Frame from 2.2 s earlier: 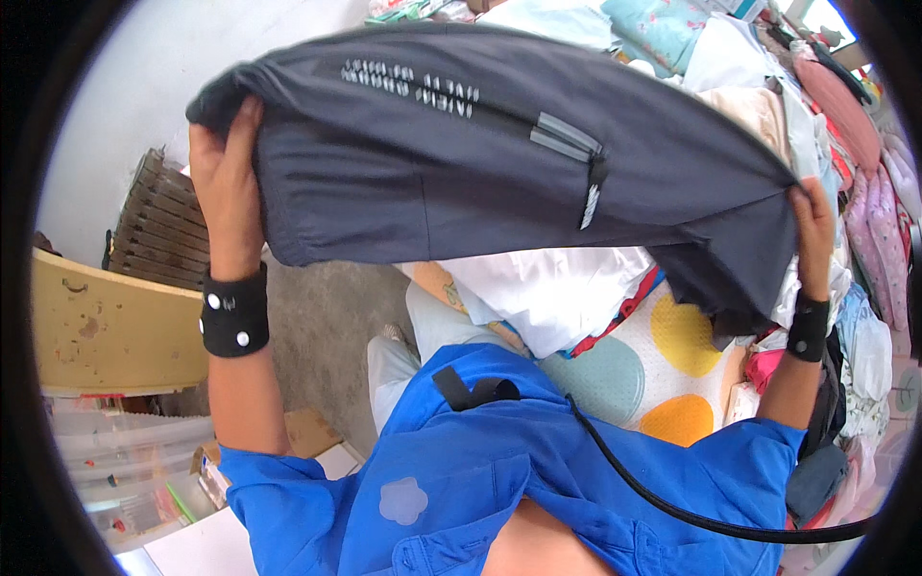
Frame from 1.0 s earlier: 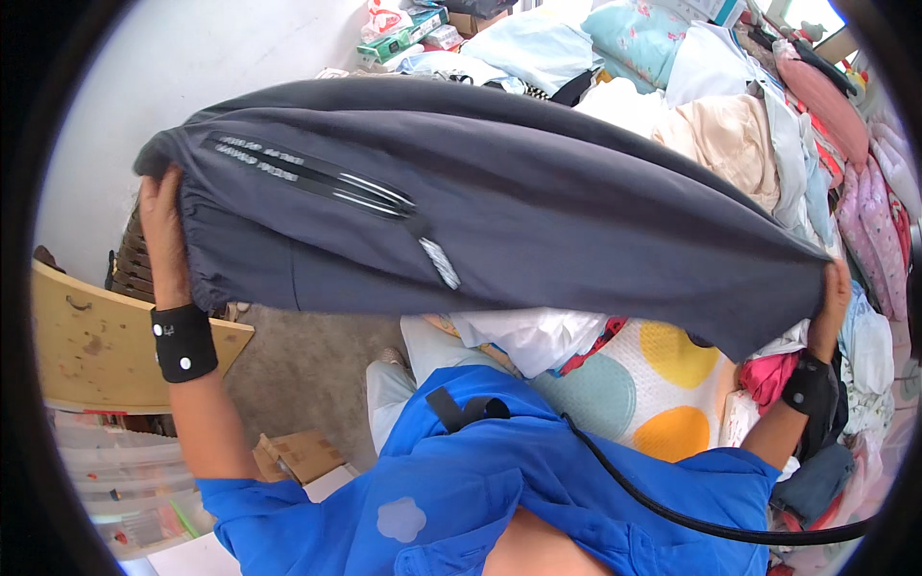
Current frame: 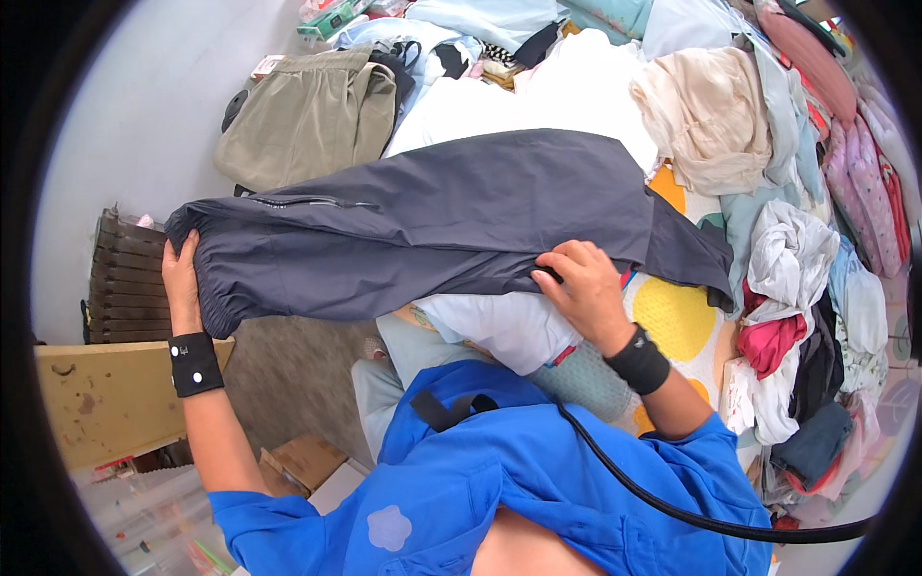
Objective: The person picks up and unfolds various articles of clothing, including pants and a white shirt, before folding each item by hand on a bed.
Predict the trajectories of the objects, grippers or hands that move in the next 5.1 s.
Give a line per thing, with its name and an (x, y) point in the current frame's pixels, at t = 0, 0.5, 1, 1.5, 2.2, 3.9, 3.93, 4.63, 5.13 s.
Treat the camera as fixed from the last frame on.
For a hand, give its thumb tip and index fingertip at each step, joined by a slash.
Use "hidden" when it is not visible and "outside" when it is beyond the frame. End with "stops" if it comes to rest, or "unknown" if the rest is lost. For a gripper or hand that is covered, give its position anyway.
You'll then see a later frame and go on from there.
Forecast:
dark gray pants: (439, 223) (439, 226) (433, 241) (512, 166) (492, 190) (533, 192) (531, 191) (526, 191) (553, 188)
left hand: (191, 231)/(190, 222) (192, 222)/(193, 214) (204, 233)/(223, 229) (259, 156)/(276, 147) (327, 129)/(308, 121) (538, 263)/(547, 220) stops
right hand: (540, 276)/(548, 264) (526, 260)/(538, 278) (647, 278)/(652, 275) (761, 102)/(748, 109) (635, 304)/(632, 313) (698, 243)/(728, 229) (697, 243)/(722, 229) (732, 216)/(730, 215) (747, 54)/(726, 31)

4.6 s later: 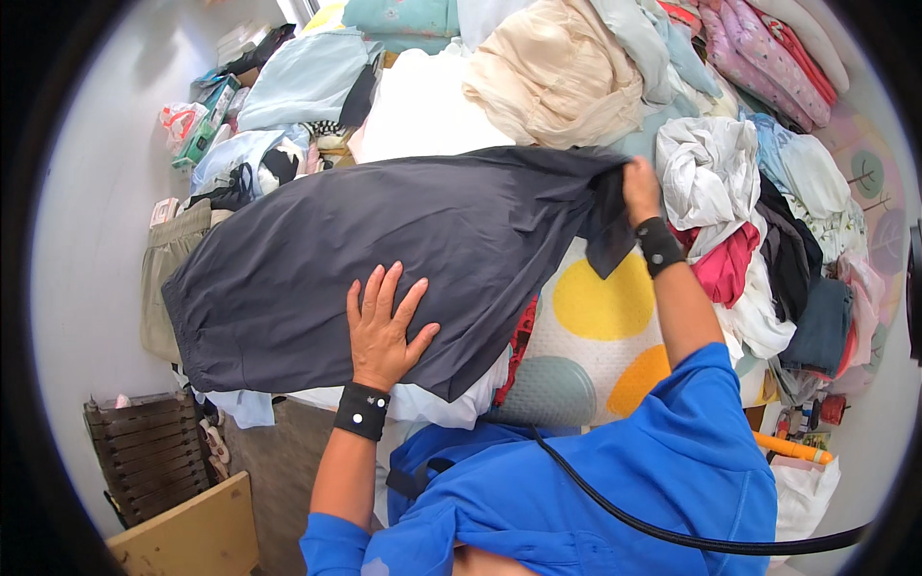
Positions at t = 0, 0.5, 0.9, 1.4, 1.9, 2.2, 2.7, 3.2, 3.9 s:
right hand: (623, 162)/(623, 160) outside (623, 213)/(629, 219) (649, 155)/(649, 163) (768, 103)/(771, 108) (713, 118)/(717, 117) (502, 187)/(503, 181) (498, 142)/(507, 141) (661, 161)/(661, 166)

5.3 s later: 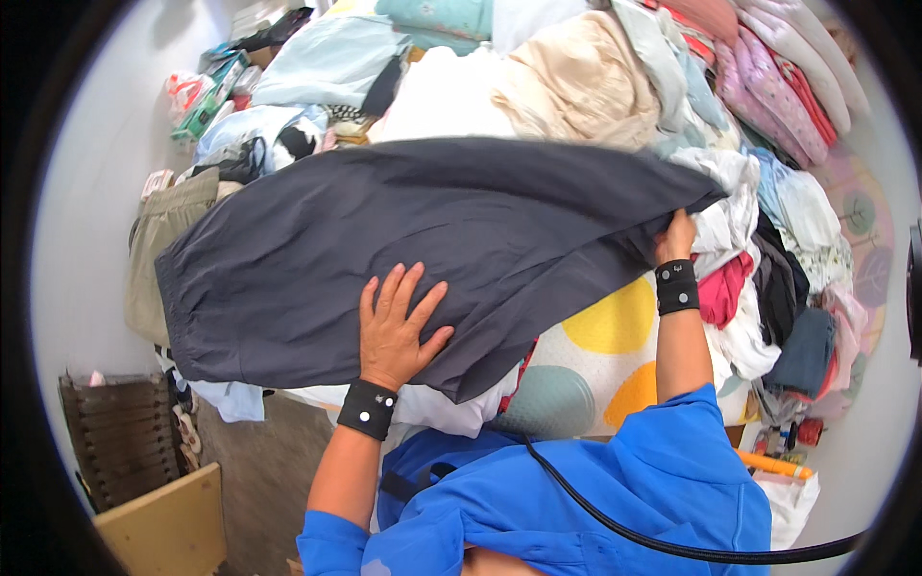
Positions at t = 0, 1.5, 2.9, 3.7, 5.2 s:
dark gray pants: (411, 248) (440, 270) (410, 262) (424, 268) (354, 291)
left hand: (451, 327)/(444, 285) (502, 369)/(501, 365) (481, 358)/(479, 315) (469, 337)/(468, 308) (286, 331)/(281, 316)
right hand: (680, 201)/(674, 198) (606, 274)/(601, 272) (646, 247)/(633, 244) (755, 220)/(738, 219) (416, 222)/(423, 214)

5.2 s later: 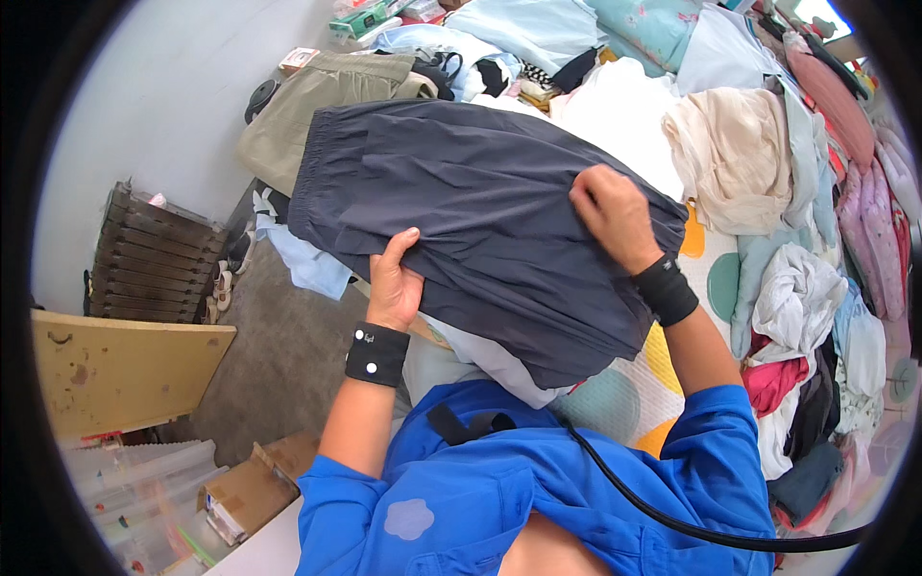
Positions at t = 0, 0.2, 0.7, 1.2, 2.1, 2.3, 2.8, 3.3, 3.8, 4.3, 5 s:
dark gray pants: (497, 223) (493, 227) (486, 226) (491, 227) (488, 228) (492, 230) (504, 230) (501, 229) (506, 228) (515, 228) (527, 242)
left hand: (412, 229)/(411, 215) (417, 223)/(408, 206) (380, 174)/(360, 172) (398, 164)/(373, 152) (315, 115)/(318, 115) (368, 127)/(366, 128) (349, 134)/(340, 128) (559, 366)/(580, 343) (593, 350)/(602, 342) (596, 353)/(598, 347) (534, 293)/(524, 267)
right hand: (578, 192)/(585, 188) (593, 147)/(599, 151) (585, 178)/(600, 171) (609, 203)/(619, 193) (648, 201)/(647, 207) (639, 187)/(641, 195) (666, 182)/(670, 194) (682, 234)/(673, 227) (695, 220)/(686, 207) (702, 190)/(698, 194) (700, 291)/(684, 273)

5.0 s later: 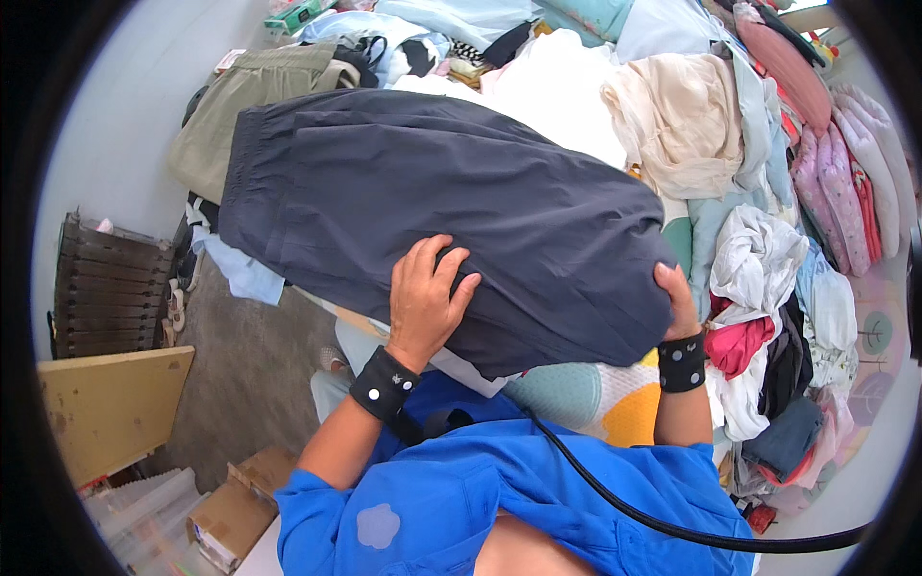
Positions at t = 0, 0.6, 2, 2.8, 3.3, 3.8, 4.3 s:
dark gray pants: (461, 223) (316, 231) (341, 224) (446, 317) (640, 348) (629, 344) (658, 337)
left hand: (473, 277)/(460, 250) (334, 291)/(372, 241) (339, 281)/(344, 270) (285, 347)/(297, 304) (600, 336)/(583, 306) (548, 350)/(566, 323) (397, 240)/(396, 223)
right hand: (652, 259)/(633, 243) (327, 152)/(340, 149) (354, 168)/(384, 136) (514, 350)/(497, 290) (683, 369)/(692, 356) (699, 354)/(707, 348) (632, 320)/(642, 297)

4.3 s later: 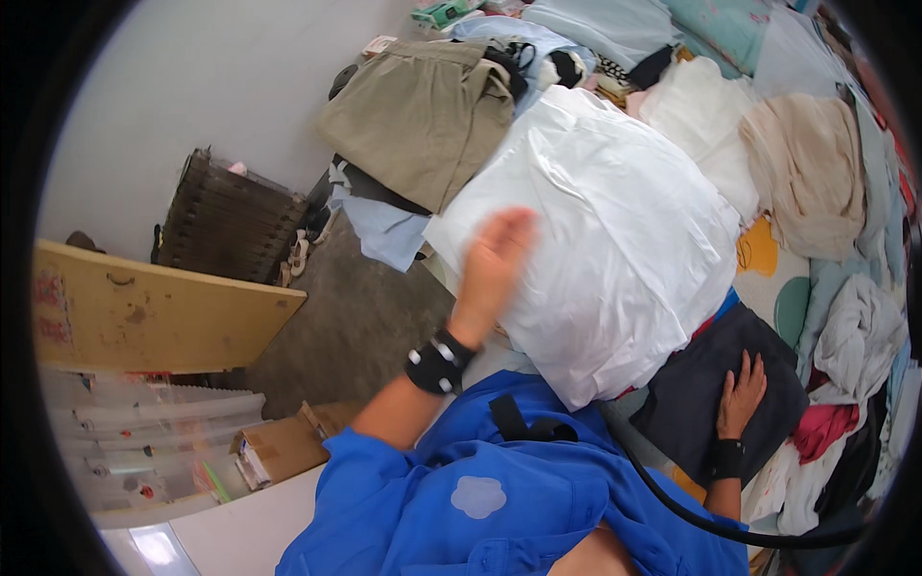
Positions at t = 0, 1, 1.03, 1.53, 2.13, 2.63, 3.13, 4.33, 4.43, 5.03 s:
folded khaki pants: (418, 118) (436, 93) (478, 89) (588, 250) (599, 279) (709, 411) (720, 407) stops
folded black drawstring pants: (504, 69) (504, 69) (504, 69) (504, 69) (504, 69) (504, 69) (504, 69) (432, 113) (430, 116) (428, 77)
left hand: (530, 234)/(531, 219) (397, 89)/(414, 78) (420, 78)/(439, 67) (505, 315)/(535, 305) (423, 277)/(436, 243) (636, 418)/(662, 375) (573, 318)/(586, 292) (363, 135)/(384, 139) (391, 138)/(410, 146) (359, 109)/(370, 99)
right hand: (734, 372)/(749, 351) (640, 301)/(622, 273) (611, 288)/(590, 256) (728, 300)/(694, 270) (694, 338)/(694, 298) (758, 453)/(768, 438) (724, 372)/(749, 349) (746, 370)/(760, 349) stops

